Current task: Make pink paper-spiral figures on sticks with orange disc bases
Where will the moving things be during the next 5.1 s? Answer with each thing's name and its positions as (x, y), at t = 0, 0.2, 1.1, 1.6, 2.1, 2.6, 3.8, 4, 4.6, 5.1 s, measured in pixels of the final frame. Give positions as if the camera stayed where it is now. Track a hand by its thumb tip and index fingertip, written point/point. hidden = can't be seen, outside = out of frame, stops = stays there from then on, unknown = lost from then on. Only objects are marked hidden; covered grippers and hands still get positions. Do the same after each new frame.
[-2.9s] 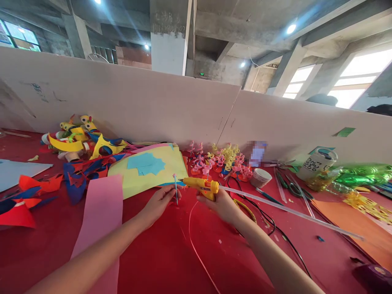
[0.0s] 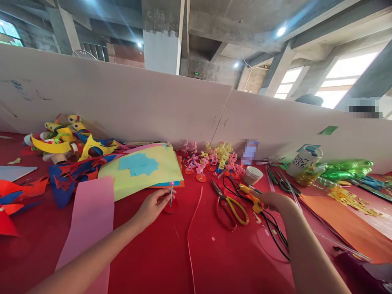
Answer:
blue stick with orange disc base: (171, 196) (172, 197) (171, 194) (171, 194) (172, 195) (172, 196) (173, 196) (172, 195) (169, 192) (167, 206)
thin pink paper strip: (188, 237) (188, 237) (204, 225) (200, 225) (198, 226) (196, 227) (196, 227) (195, 227) (192, 228) (146, 212)
left hand: (172, 196)/(175, 194) (173, 196)/(176, 194) (172, 194)/(177, 192) (173, 194)/(177, 192) (173, 195)/(178, 193) (174, 195)/(179, 195) (175, 197)/(177, 197) (174, 197)/(175, 195) (170, 194)/(170, 192) (174, 203)/(179, 202)
right hand: (249, 190)/(263, 202) (230, 181)/(234, 187) (177, 187)/(173, 186) (177, 182)/(175, 185) (176, 186)/(172, 186) (176, 187)/(171, 187) (173, 187)/(175, 186) (179, 188)/(183, 183) (202, 210)/(187, 216) (170, 205)/(169, 211)

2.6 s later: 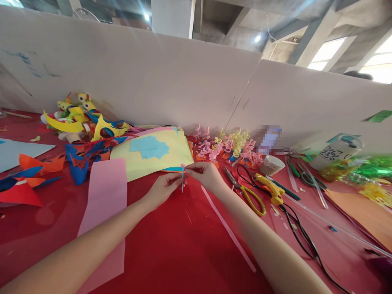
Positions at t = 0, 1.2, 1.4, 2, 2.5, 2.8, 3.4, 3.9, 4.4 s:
blue stick with orange disc base: (183, 180) (184, 180) (182, 179) (180, 176) (178, 189) (195, 194) (188, 178) stops
thin pink paper strip: (222, 220) (221, 219) (220, 218) (213, 216) (167, 196) (189, 167) (198, 172) (200, 175) (189, 197)
left hand: (185, 179)/(190, 179) (186, 182)/(188, 181) (185, 181)/(186, 179) (180, 177)/(180, 176) (185, 187)/(190, 187) (193, 195)/(197, 195) (185, 181)/(189, 181) (185, 178)/(187, 170) (186, 181)/(188, 177)
right hand: (187, 171)/(182, 171) (185, 171)/(186, 170) (190, 172)/(195, 167) (216, 196)/(199, 201) (183, 189)/(182, 196) (198, 170)/(200, 158) (205, 177)/(203, 177) (203, 178)/(198, 174) (192, 191)/(185, 193)

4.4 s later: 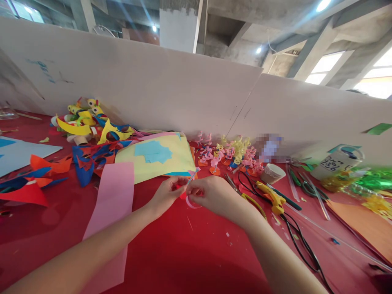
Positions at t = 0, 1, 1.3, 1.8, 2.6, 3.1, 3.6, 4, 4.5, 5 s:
yellow hot glue gun: (272, 196) (272, 196) (272, 196) (272, 196) (272, 196) (268, 191) (277, 182) (237, 182) (216, 177) (214, 177)
blue stick with orange disc base: (189, 184) (200, 193) (198, 185) (193, 183) (192, 182) (187, 175) stops
thin pink paper strip: (192, 203) (205, 186) (203, 177) (202, 185) (201, 184) (204, 178) (204, 177) (204, 178) (198, 186) (198, 187)
left hand: (189, 186)/(191, 182) (199, 196)/(200, 194) (196, 190)/(195, 180) (193, 186)/(195, 179) (193, 184)/(194, 180) (187, 179)/(189, 175) (186, 177)/(188, 174) (186, 177)/(187, 174) (186, 176)/(187, 173) (187, 179)/(189, 175)
right hand: (195, 196)/(188, 198) (207, 188)/(201, 187) (202, 183)/(203, 184) (201, 183)/(199, 181) (200, 180)/(200, 183) (259, 186)/(266, 192) (273, 189)/(278, 196) (229, 191)/(227, 189) (211, 186)/(211, 189) (210, 186)/(209, 184)

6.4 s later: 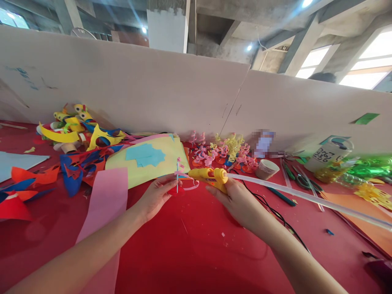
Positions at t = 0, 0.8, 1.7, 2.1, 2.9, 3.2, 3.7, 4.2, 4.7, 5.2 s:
yellow hot glue gun: (212, 176) (215, 184) (223, 192) stops
blue stick with orange disc base: (178, 177) (176, 176) (189, 189) (189, 189) (193, 191) (192, 190) (191, 191) (192, 193) (191, 193) (190, 191)
thin pink paper strip: (193, 184) (191, 180) (196, 183) (195, 183) (196, 191) stops
left hand: (177, 181)/(178, 176) (177, 180)/(177, 174) (190, 193)/(192, 187) (189, 193)/(193, 187) (192, 196)/(196, 191) (191, 195)/(195, 191) (191, 195)/(195, 192) (192, 199)/(197, 195) (192, 196)/(195, 190) (189, 194)/(191, 186)
right hand: (208, 186)/(215, 195) (215, 189)/(213, 189) (196, 188)/(194, 187) (196, 188)/(193, 186) (190, 191)/(194, 192) (191, 191)/(192, 189) (193, 190)/(192, 191) (196, 189)/(193, 191) (196, 187)/(193, 191) (196, 188)/(195, 188)

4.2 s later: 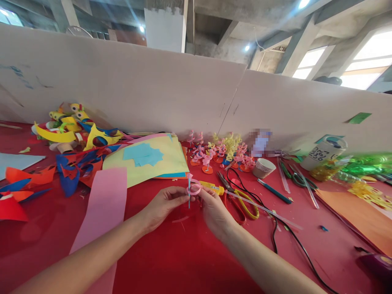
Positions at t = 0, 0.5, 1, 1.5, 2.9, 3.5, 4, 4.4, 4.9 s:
yellow hot glue gun: (213, 189) (213, 189) (213, 189) (213, 189) (211, 193) (220, 169) (216, 168) (207, 175) (206, 177)
blue stick with orange disc base: (189, 192) (188, 192) (187, 189) (186, 188) (180, 179) (176, 176) (176, 176) (177, 178) (178, 179)
left hand: (190, 197)/(194, 193) (189, 195)/(193, 188) (187, 193)/(189, 185) (185, 192)/(188, 182) (180, 184)/(182, 174) (176, 180)/(177, 169) (176, 180)/(176, 170) (178, 182)/(179, 172) (178, 184)/(182, 174)
right hand: (193, 188)/(191, 190) (193, 186)/(191, 190) (194, 187)/(192, 187) (194, 185)/(196, 188) (211, 192)/(225, 199) (217, 175)/(220, 181) (208, 180)/(206, 178) (202, 185)/(204, 190) (202, 187)/(204, 191)

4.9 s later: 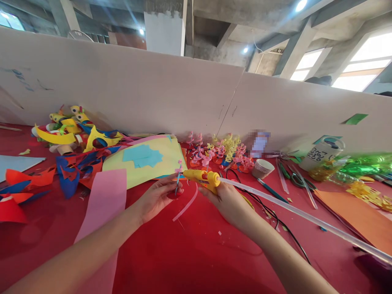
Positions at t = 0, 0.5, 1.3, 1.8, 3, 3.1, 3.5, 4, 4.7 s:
yellow hot glue gun: (205, 178) (205, 178) (212, 173) (224, 185) stops
blue stick with orange disc base: (178, 180) (178, 180) (177, 180) (182, 184) (187, 192) (188, 192) (187, 190) (181, 183) (208, 220)
thin pink paper strip: (194, 196) (194, 196) (192, 193) (197, 192) (192, 185) (191, 184) (192, 186) (187, 189) (195, 191)
left hand: (178, 185)/(181, 175) (178, 185)/(181, 177) (177, 184)/(179, 174) (181, 189)/(184, 179) (187, 197)/(190, 184) (187, 199)/(190, 186) (188, 195)/(187, 194) (180, 189)/(180, 187) (194, 211)/(201, 213)
right hand: (201, 187)/(203, 192) (200, 187)/(201, 190) (206, 179)/(208, 190) (202, 180)/(206, 178) (192, 186)/(190, 187) (190, 187)/(191, 188) (190, 188)/(191, 187) (207, 201)/(192, 206) (199, 191)/(202, 192)

